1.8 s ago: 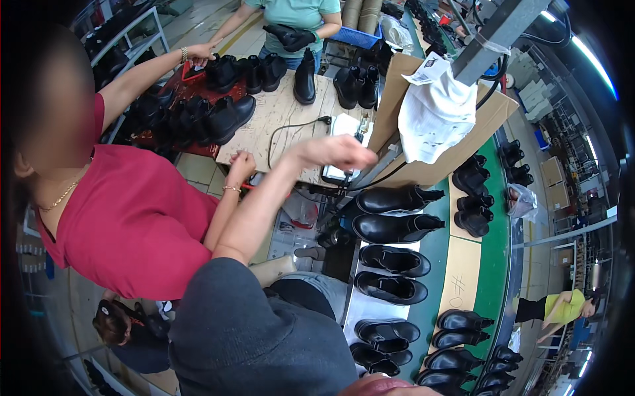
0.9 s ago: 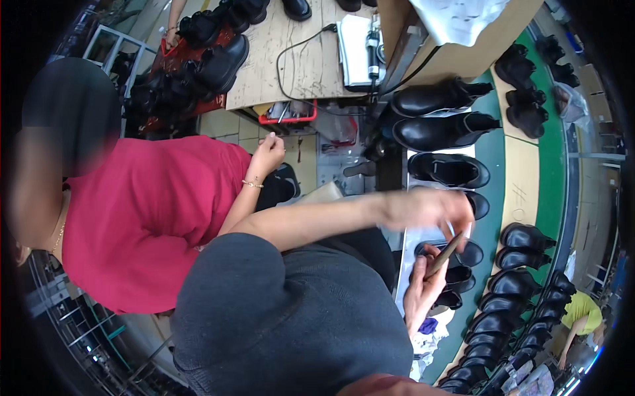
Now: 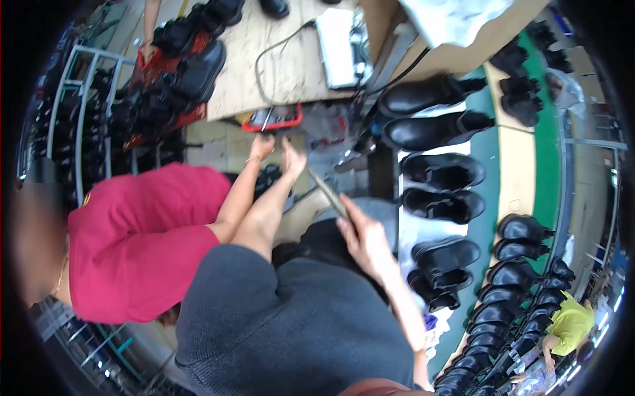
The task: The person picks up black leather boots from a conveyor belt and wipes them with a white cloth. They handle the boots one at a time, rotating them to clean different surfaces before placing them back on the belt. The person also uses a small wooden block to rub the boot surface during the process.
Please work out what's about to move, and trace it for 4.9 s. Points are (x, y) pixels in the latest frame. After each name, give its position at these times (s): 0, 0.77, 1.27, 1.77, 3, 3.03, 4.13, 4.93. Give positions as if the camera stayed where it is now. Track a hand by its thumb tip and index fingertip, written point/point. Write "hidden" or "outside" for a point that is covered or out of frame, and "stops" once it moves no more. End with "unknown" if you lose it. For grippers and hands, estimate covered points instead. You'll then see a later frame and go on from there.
wooden stick tool: (327, 192) (432, 320) (436, 315) stops
black leather ankle boot: (446, 254) (446, 254) (446, 254) (444, 279) (432, 251) (430, 248) (440, 267) (474, 299)
black leather ankle boot: (442, 282) (442, 282) (442, 282) (457, 288) (433, 283) (434, 282) (425, 314) (455, 355)
left hand: (301, 154)/(281, 136) (350, 178)/(348, 175) (451, 238)/(447, 234) (460, 262)/(458, 255) (444, 255)/(443, 231) (443, 257)/(450, 229) (471, 282)/(468, 261) (502, 282)/(493, 299)
right hand: (344, 221)/(347, 196) (416, 320)/(421, 321) (423, 313)/(431, 321) (437, 301)/(436, 285) (436, 283)/(430, 281) (440, 278)/(438, 278) (457, 302)/(446, 289) (473, 338)/(480, 314)

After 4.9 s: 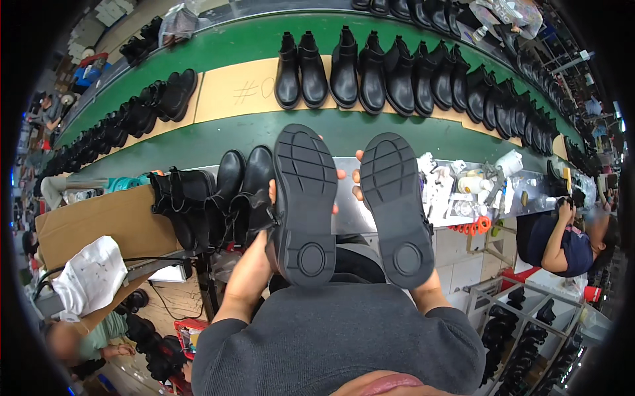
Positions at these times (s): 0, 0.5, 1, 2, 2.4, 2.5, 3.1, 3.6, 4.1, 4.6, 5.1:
black leather ankle boot: (305, 205) (300, 211) (320, 205) (314, 188) (309, 170) (337, 219) (252, 203) (200, 85) stops
black leather ankle boot: (397, 210) (392, 213) (356, 207) (348, 196) (333, 191) (308, 185) (278, 160) (219, 82) (214, 82) stops
black leather ankle boot: (313, 71) (313, 71) (313, 71) (313, 71) (313, 71) (313, 71) (313, 71) (313, 71) (302, 80) (293, 136) (323, 196)
black leather ankle boot: (288, 72) (288, 72) (288, 72) (288, 72) (288, 72) (288, 72) (288, 72) (288, 72) (281, 79) (286, 102) (350, 192)
left hand: (271, 180)/(325, 156) (291, 183)/(313, 158) (300, 172)/(298, 162) (314, 206)/(313, 195) (310, 193)/(313, 190) (291, 190)/(301, 184) (246, 169)/(260, 154) (208, 77)/(196, 82) (285, 158)/(278, 138) (277, 188)/(286, 190) (304, 182)/(317, 183)
right hand: (393, 163)/(363, 155) (405, 154)/(362, 165) (361, 168)/(363, 168) (364, 182)/(362, 184) (362, 191)/(360, 185) (377, 181)/(368, 174) (324, 148)/(299, 121) (347, 201)/(351, 176) (276, 63)/(282, 46) (326, 116)/(320, 114) (373, 174)/(363, 164)

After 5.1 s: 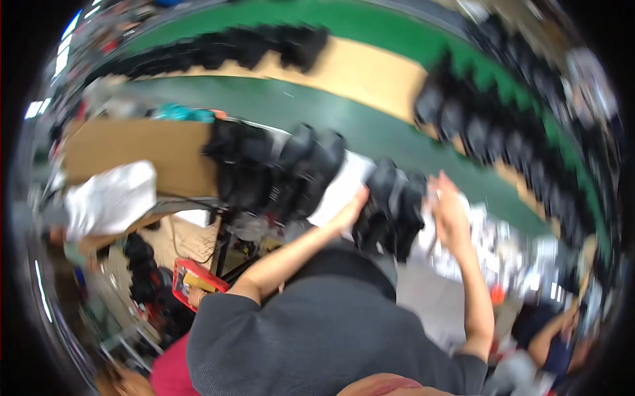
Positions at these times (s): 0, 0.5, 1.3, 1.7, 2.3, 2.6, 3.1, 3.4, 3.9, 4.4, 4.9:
black leather ankle boot: (376, 206) (378, 206) (371, 189) (364, 188) (377, 204) (377, 204) (377, 204) (366, 200) (363, 200) (358, 226) (356, 232)
black leather ankle boot: (406, 216) (402, 216) (398, 205) (393, 203) (393, 220) (391, 222) (405, 219) (397, 210) (397, 210) (404, 245) (406, 253)
left hand: (367, 187)/(375, 190) (350, 181)/(359, 198) (362, 179)/(385, 197) (355, 176)/(380, 191) (396, 221)/(407, 215) (399, 229)/(403, 227) (326, 147)/(332, 161) (352, 178)/(350, 187) (378, 194)/(366, 152) (377, 211)/(376, 184) (390, 203)/(383, 182)
right hand: (435, 211)/(431, 198) (424, 210)/(417, 212) (450, 212)/(430, 206) (434, 212)/(420, 206) (412, 215)/(404, 212) (412, 216)/(405, 212) (423, 215)/(408, 212) (418, 209)/(417, 210) (394, 194)/(423, 189) (407, 228)/(410, 208) (419, 213)/(413, 210)

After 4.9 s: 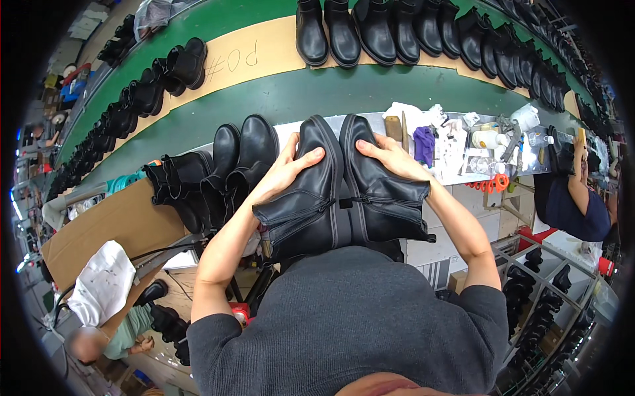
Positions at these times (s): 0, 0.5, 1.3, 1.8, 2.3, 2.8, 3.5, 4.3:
black leather ankle boot: (308, 193) (302, 193) (325, 146) (309, 85) (307, 138) (310, 152) (299, 175) (303, 149)
black leather ankle boot: (377, 188) (380, 186) (373, 146) (348, 78) (344, 132) (347, 146) (397, 161) (345, 153)
left hand: (322, 148)/(313, 133) (293, 180)/(324, 184) (301, 159)/(305, 132) (287, 109)/(309, 111) (290, 147)/(306, 140) (318, 136)/(289, 105) (296, 150)/(301, 110) (330, 181)/(318, 186)
right hand: (360, 141)/(359, 143) (391, 161)/(351, 168) (388, 129)/(375, 126) (376, 95)/(364, 99) (368, 141)/(358, 129) (331, 130)/(353, 100) (390, 117)/(374, 107) (362, 151)/(366, 148)

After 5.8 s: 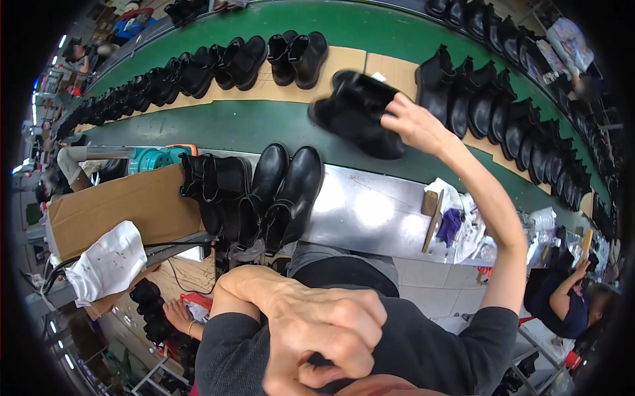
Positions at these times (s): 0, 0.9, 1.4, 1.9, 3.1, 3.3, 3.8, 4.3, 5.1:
black leather ankle boot: (355, 127) (374, 216) (368, 203) (365, 204) (367, 210) (383, 174) (384, 160) (369, 197) (363, 196)
black leather ankle boot: (365, 96) (395, 210) (401, 214) (402, 220) (417, 205) (414, 177) (417, 157) (391, 201) (386, 209)
white cloth: (470, 236) (470, 236) (470, 236) (470, 236) (470, 236) (470, 236) (470, 236) (470, 236) (486, 232)
left hand: (343, 387)/outside (326, 185)/(346, 189) (341, 177)/(370, 188) (343, 177)/(368, 181) (350, 182)/(346, 172) (351, 158)/(360, 170) (349, 151)/(354, 164) (332, 179)/(348, 180) (315, 184)/(340, 189)
right hand: (394, 129)/(392, 124) (412, 209)/(397, 211) (445, 208)/(418, 205) (425, 207)/(420, 197) (430, 186)/(422, 192) (433, 174)/(420, 172) (431, 168)/(419, 171) (401, 212)/(398, 202) (492, 226)/(493, 223)

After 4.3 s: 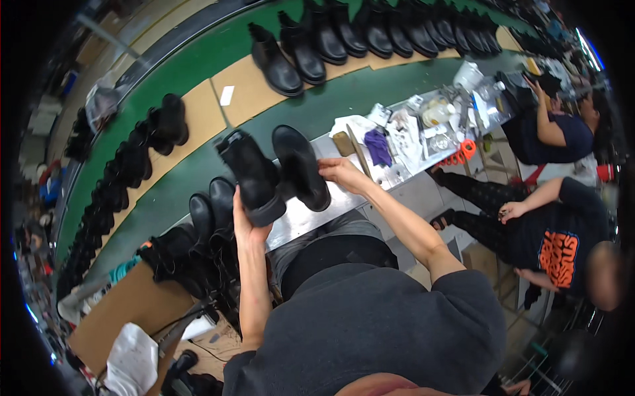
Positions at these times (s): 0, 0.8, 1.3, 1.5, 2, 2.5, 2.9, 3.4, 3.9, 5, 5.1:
black leather ankle boot: (253, 178) (241, 187) (244, 180) (237, 180) (233, 177) (236, 164) (245, 142) (243, 159) (257, 171) (257, 203) (256, 202)
white cloth: (405, 137) (414, 126) (448, 169) (433, 159) (438, 147) (455, 153) (469, 187) (441, 163) (296, 174) (279, 174) (283, 180)
left hand: (237, 188)/(252, 179) (227, 201)/(252, 190) (229, 194)/(253, 186) (223, 198)/(246, 188) (219, 195)/(242, 187) (216, 188)/(233, 179) (218, 168)/(227, 162) (229, 183)/(226, 178) (233, 188)/(231, 179) (242, 202)/(234, 190) (241, 204)/(236, 191)
right hand: (321, 170)/(315, 164) (415, 117)/(415, 114) (451, 154)/(450, 152) (437, 142)/(437, 132) (448, 130)/(448, 127) (458, 138)/(455, 136) (450, 165)/(469, 149) (462, 140)/(462, 138) (288, 184)/(263, 156) (258, 185)/(264, 174) (263, 186)/(264, 177)

